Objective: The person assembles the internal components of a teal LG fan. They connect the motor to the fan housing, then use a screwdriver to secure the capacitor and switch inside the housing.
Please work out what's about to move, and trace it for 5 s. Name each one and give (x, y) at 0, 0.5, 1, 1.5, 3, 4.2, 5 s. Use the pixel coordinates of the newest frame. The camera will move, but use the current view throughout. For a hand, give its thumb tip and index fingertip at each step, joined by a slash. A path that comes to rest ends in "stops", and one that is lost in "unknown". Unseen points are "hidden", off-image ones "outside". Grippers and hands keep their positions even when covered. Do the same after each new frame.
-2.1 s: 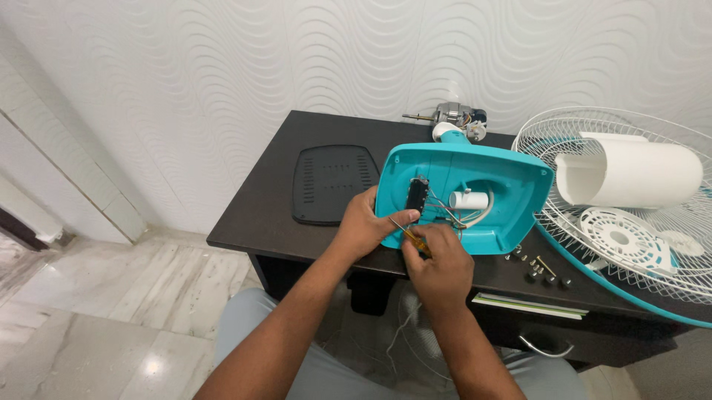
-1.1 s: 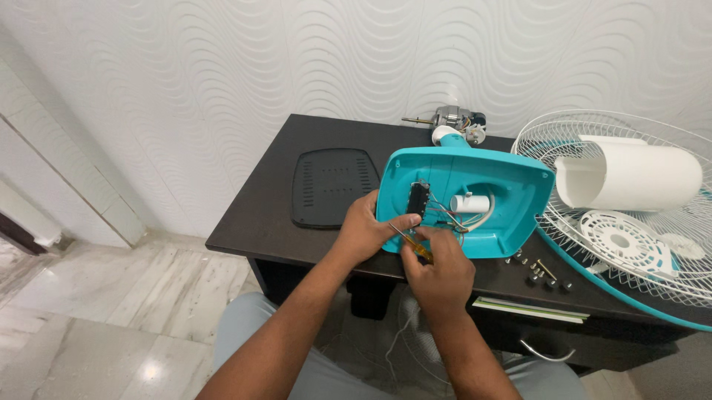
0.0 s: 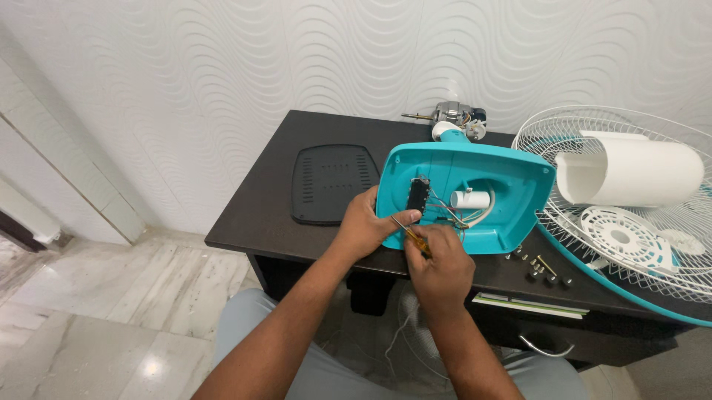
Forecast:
yellow-handled screwdriver: (414, 238) (415, 243) (414, 241) (414, 239) (415, 237) (427, 259) (416, 256)
right hand: (408, 235)/(418, 229) (408, 238)/(416, 229) (408, 237)/(417, 229) (409, 237)/(416, 228) (410, 236)/(417, 227) (432, 272)/(418, 262) (418, 265)/(404, 258)

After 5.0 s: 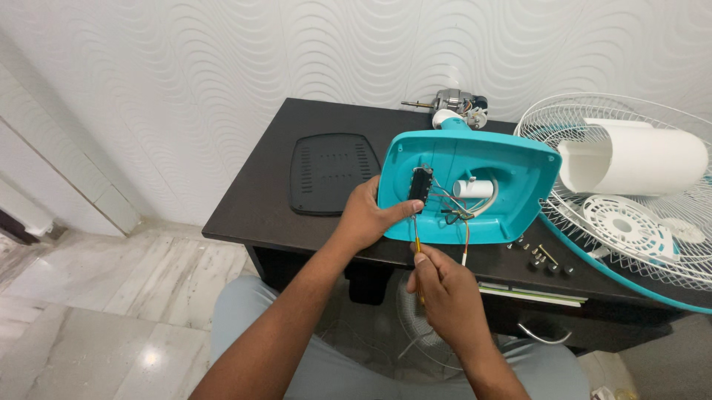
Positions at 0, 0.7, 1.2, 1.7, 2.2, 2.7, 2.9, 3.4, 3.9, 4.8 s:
yellow-handled screwdriver: (418, 247) (417, 247) (417, 245) (426, 255) (427, 245) (435, 250) (439, 248) (429, 243) (437, 247) (435, 249)
right hand: (421, 256)/(407, 249) (421, 254)/(405, 249) (420, 253)/(415, 250) (436, 242)/(419, 250) (428, 257)/(433, 255) (433, 261)/(449, 255) (437, 260)/(446, 254) (432, 252)/(442, 245) (433, 256)/(447, 259) (432, 257)/(441, 253)

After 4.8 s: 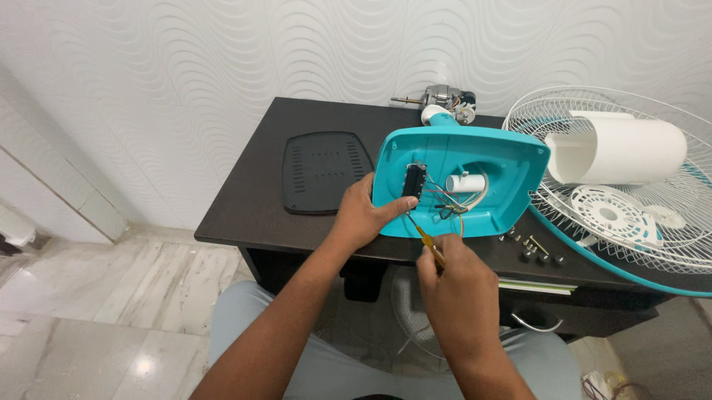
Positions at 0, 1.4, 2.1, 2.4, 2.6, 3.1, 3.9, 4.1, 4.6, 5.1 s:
yellow-handled screwdriver: (429, 243) (422, 236) (420, 236) (417, 230) (423, 234) (434, 238) (428, 239) (428, 241) (423, 233) (433, 238)
right hand: (427, 251)/(435, 247) (418, 243)/(430, 245) (417, 251)/(428, 251) (421, 240)/(431, 259) (435, 233)/(437, 238) (433, 247)/(444, 247) (424, 245)/(434, 240) (423, 247)/(432, 243) (423, 242)/(434, 254) (429, 246)/(440, 246)

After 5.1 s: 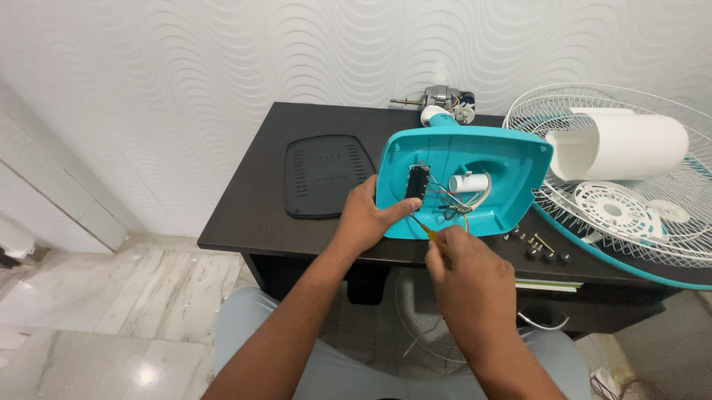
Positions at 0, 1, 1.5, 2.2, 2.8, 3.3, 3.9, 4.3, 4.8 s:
yellow-handled screwdriver: (435, 238) (438, 243) (433, 244) (424, 235) (423, 234) (414, 231) (421, 236) (425, 252) (415, 229)
right hand: (432, 246)/(443, 246) (426, 228)/(439, 227) (424, 239)/(442, 226) (420, 247)/(432, 249) (425, 256)/(436, 250) (416, 268)/(422, 236) (431, 236)/(409, 231) (422, 245)/(418, 241) (423, 268)/(423, 233)

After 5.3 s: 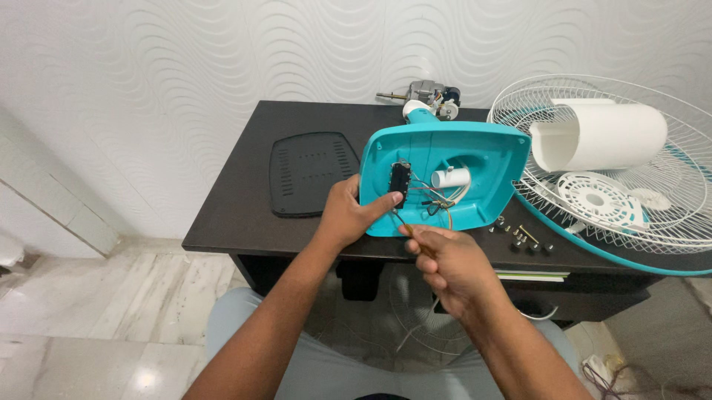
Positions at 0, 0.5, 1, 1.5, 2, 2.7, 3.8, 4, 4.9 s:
yellow-handled screwdriver: (411, 233) (398, 242) (413, 226) (412, 231) (415, 232) (405, 223) (469, 250) (496, 238) (497, 228)
left hand: (398, 197)/(389, 195) (399, 197)/(389, 193) (400, 198)/(390, 194) (399, 198)/(390, 193) (400, 197)/(388, 196) (400, 198)/(390, 193) (396, 196)/(382, 175) stops
right hand: (419, 229)/(401, 235) (408, 246)/(404, 248) (414, 243)/(412, 220) (414, 244)/(415, 228) (413, 245)/(418, 232) (408, 253)/(413, 231) (450, 245)/(462, 259) (484, 239)/(494, 235) (493, 235)/(498, 223)

